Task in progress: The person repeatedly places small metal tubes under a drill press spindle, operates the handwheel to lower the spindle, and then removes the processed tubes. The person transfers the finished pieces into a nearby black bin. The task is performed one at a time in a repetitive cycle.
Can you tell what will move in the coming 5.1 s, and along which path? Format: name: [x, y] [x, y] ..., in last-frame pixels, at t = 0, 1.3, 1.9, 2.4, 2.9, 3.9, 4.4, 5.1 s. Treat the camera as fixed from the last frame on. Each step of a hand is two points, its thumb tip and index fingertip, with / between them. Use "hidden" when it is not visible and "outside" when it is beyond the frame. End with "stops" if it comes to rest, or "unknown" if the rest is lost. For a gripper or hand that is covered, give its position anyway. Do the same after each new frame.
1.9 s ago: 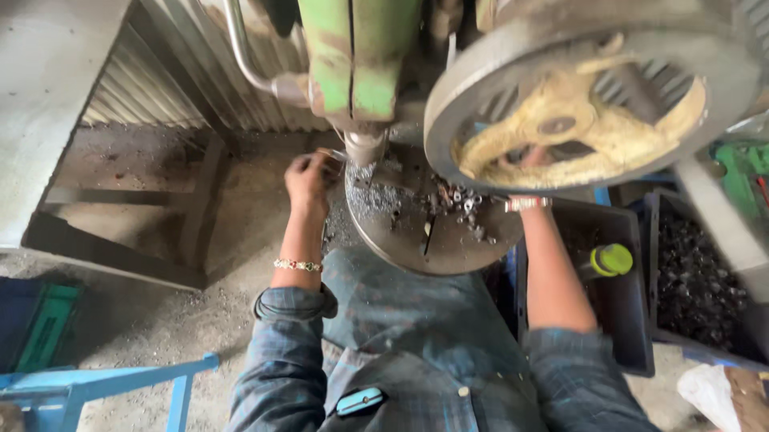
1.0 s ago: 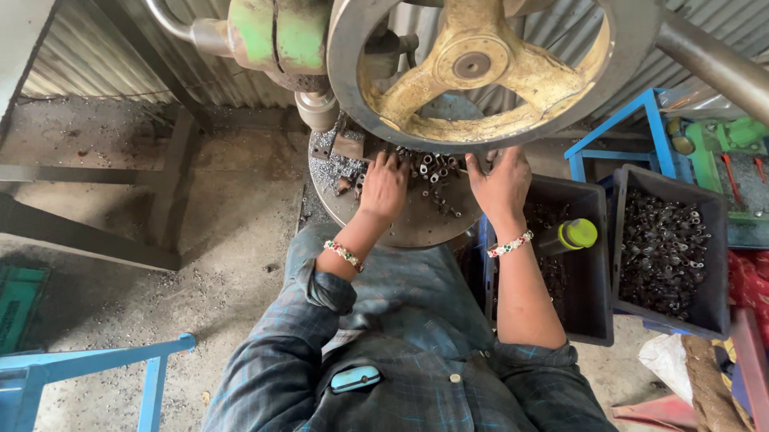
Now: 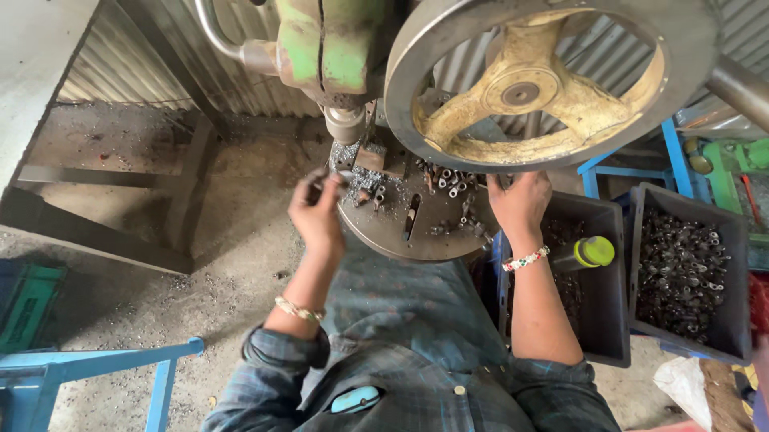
steel drill press feed lever: [735, 86] [585, 224] [736, 103] [712, 175] [606, 225] [730, 85] [740, 94] [694, 84]
small metal tube piece: [327, 181] [326, 145] [322, 149] [328, 155] [328, 152] hidden hidden hidden
small metal tube piece: hidden hidden hidden hidden hidden [434, 214] [304, 164] [322, 149]
left hand: [338, 177]/[333, 172] [330, 140]/[333, 139] [315, 137]/[317, 148] [329, 137]/[329, 145] [331, 130]/[332, 138] [437, 231]/[438, 218] [307, 170]/[298, 157] [322, 150]/[323, 142]
right hand: [489, 170]/[515, 162] [497, 68]/[546, 46] [489, 173]/[512, 163] [483, 155]/[514, 134] [499, 94]/[532, 76] [487, 168]/[524, 147] [492, 168]/[519, 159] [494, 179]/[511, 160]

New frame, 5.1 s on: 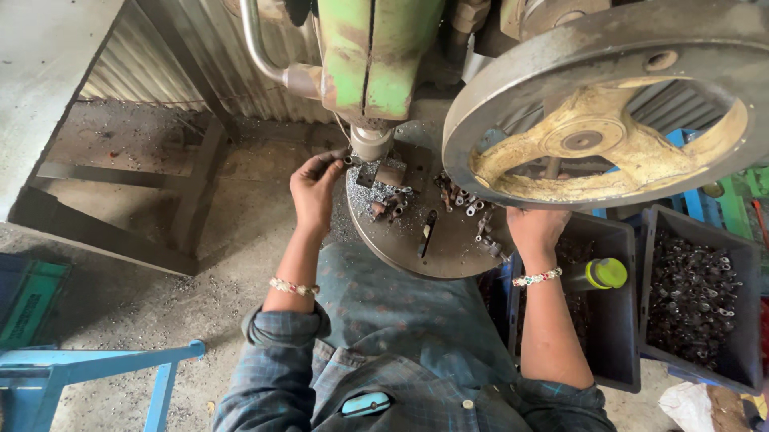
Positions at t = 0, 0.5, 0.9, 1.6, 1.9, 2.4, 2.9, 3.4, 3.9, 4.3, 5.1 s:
steel drill press feed lever: [721, 114] [726, 125] [606, 245] [763, 124] [741, 193] [610, 251] [740, 113] [766, 129] [766, 119] outside [635, 271]
small metal tube piece: [340, 161] [349, 156] [345, 155] [340, 159] [345, 167] [349, 163] [354, 221] hidden hidden hidden hidden
small metal tube piece: hidden hidden hidden hidden hidden hidden hidden hidden [476, 232] [333, 168] [342, 159]
left hand: [340, 162]/[341, 154] [347, 153]/[354, 147] [347, 154]/[350, 150] [339, 146]/[337, 160] [348, 148]/[350, 157] [354, 144]/[359, 150] [359, 208]/[353, 207] [424, 241]/[424, 233] [467, 250]/[475, 235] [334, 160]/[331, 157] [347, 155]/[348, 152]
right hand: [511, 198]/[528, 179] [501, 185]/[553, 162] [522, 81]/[574, 63] [504, 194]/[542, 182] [499, 181]/[525, 164] [523, 101]/[550, 82] [520, 191]/[532, 174] [508, 181]/[523, 179] [509, 181]/[525, 182] [516, 180]/[532, 168] [516, 116]/[555, 95]

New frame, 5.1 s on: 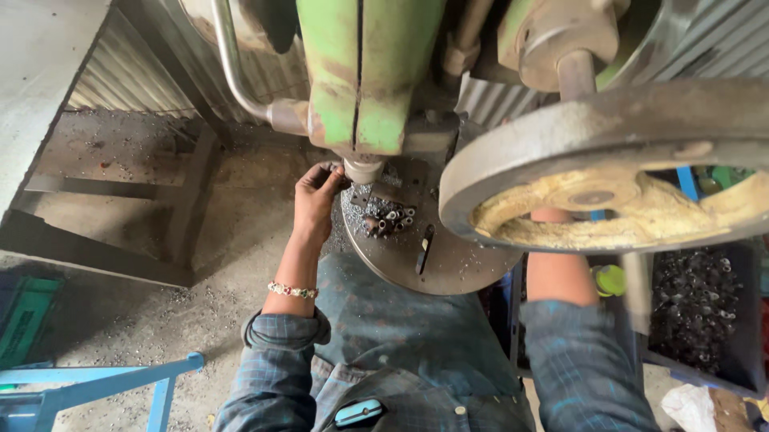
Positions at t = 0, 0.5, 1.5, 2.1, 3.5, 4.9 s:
steel drill press feed lever: [637, 282] [743, 126] [745, 167] [654, 290] [765, 138] [734, 104]
small metal tube piece: [336, 173] [321, 176] [338, 178] [344, 181] hidden hidden
small metal tube piece: hidden hidden hidden hidden [471, 222] [344, 168]
left hand: [341, 169]/[342, 165] [313, 163]/[316, 171] [336, 159]/[334, 168] [346, 163]/[351, 172] [472, 251]/[484, 236] [344, 163]/[352, 164]
right hand: [512, 124]/[552, 103] [503, 200]/[527, 182] [509, 203]/[530, 198] [506, 130]/[539, 112] [503, 197]/[539, 183] [510, 198]/[531, 181]

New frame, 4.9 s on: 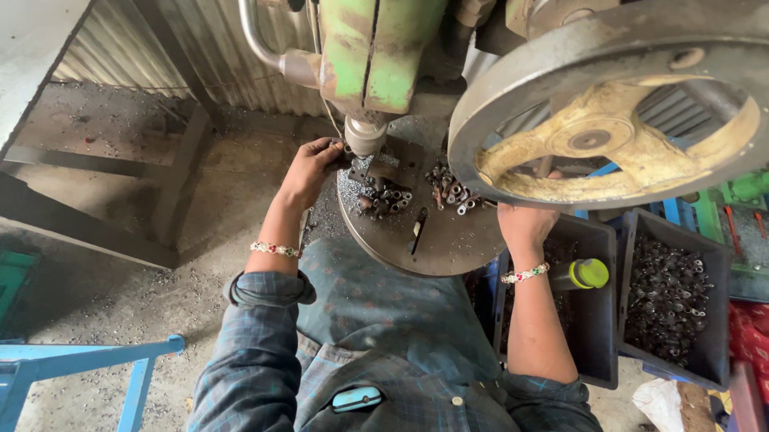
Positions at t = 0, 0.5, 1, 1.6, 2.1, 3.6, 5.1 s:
steel drill press feed lever: [715, 102] [596, 247] [747, 149] [734, 213] [623, 261] [749, 141] [740, 117]
small metal tube piece: hidden hidden hidden hidden hidden [422, 224] [343, 151]
left hand: [340, 144]/[348, 145] [340, 148]/[342, 143] [325, 139]/[322, 150] [339, 142]/[339, 151] [339, 136]/[338, 144] [428, 226]/[426, 210] [339, 148]/[344, 144]
right hand: [501, 186]/[522, 171] [517, 89]/[546, 72] [496, 194]/[508, 180] [491, 178]/[525, 165] [503, 124]/[533, 106] [495, 190]/[523, 180] [500, 185]/[532, 167]

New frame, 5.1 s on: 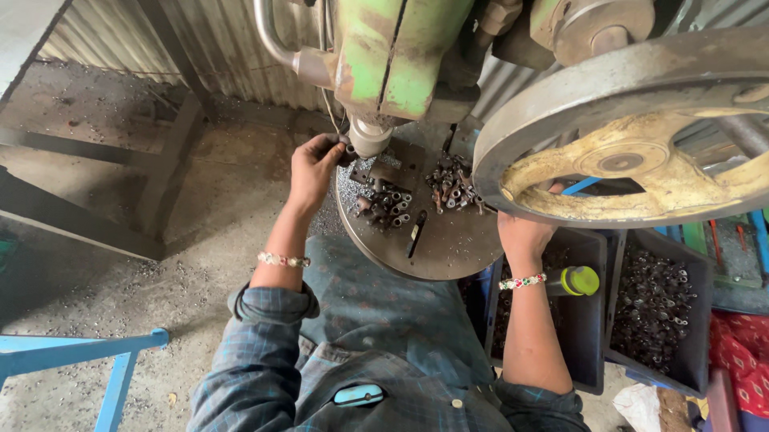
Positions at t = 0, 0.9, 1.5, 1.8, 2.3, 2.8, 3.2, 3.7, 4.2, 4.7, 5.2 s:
steel drill press feed lever: [745, 134] [732, 164] [728, 165] [728, 155] [590, 253] [754, 134] [761, 167] [758, 169] [762, 161] [744, 138] [735, 130]
small metal tube piece: [344, 149] [318, 151] [333, 150] [340, 158] [343, 153] [315, 173] [379, 197] hidden hidden hidden hidden
small metal tube piece: hidden hidden hidden hidden hidden hidden hidden hidden [410, 201] [325, 149] [342, 150]
left hand: [340, 145]/[345, 142] [317, 137]/[321, 141] [334, 136]/[331, 148] [343, 140]/[343, 153] [347, 134]/[354, 140] [309, 175]/[311, 180] [401, 214]/[394, 205] [430, 205]/[426, 191] [409, 206]/[399, 196] [319, 151]/[322, 144] [337, 152]/[337, 143]
right hand: [502, 191]/[535, 174] [496, 182]/[522, 162] [498, 193]/[526, 181] [495, 194]/[544, 176] [509, 97]/[554, 82] [497, 201]/[530, 193] [495, 196]/[534, 182] [495, 196]/[531, 181] [497, 196]/[529, 189] [502, 196]/[520, 188] [501, 199]/[524, 184]

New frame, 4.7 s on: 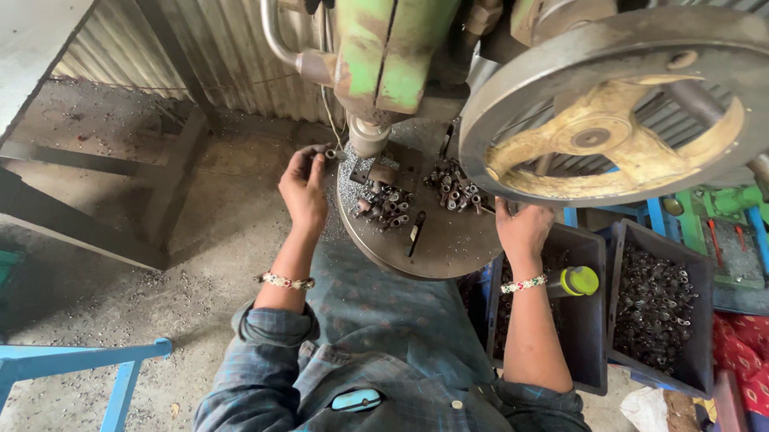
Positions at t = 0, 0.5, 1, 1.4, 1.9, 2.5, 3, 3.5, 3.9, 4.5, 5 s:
steel drill press feed lever: [727, 132] [718, 125] [679, 266] [685, 260] [588, 243] [723, 139] [688, 238] [596, 251] [732, 136] [739, 171] [734, 156]
small metal tube piece: [324, 154] [341, 153] [341, 149] [340, 152] [339, 151] [328, 153] [340, 161] [340, 158] [297, 163] [372, 207] hidden
left hand: [319, 155]/[322, 148] [336, 155]/[337, 147] [342, 151]/[344, 147] [343, 150]/[346, 147] [342, 150]/[345, 148] [331, 141]/[326, 157] [344, 141]/[344, 154] [349, 138]/[353, 146] [291, 169]/[292, 173] [391, 217]/[379, 206] [453, 219]/[453, 199]
right hand: [497, 196]/[515, 188] [497, 199]/[518, 184] [494, 161]/[521, 144] [495, 148]/[525, 134] [508, 102]/[540, 88] [491, 199]/[524, 189] [488, 170]/[523, 151] [503, 118]/[526, 105] [501, 202]/[514, 188] [500, 193]/[508, 186] [499, 187]/[510, 179]

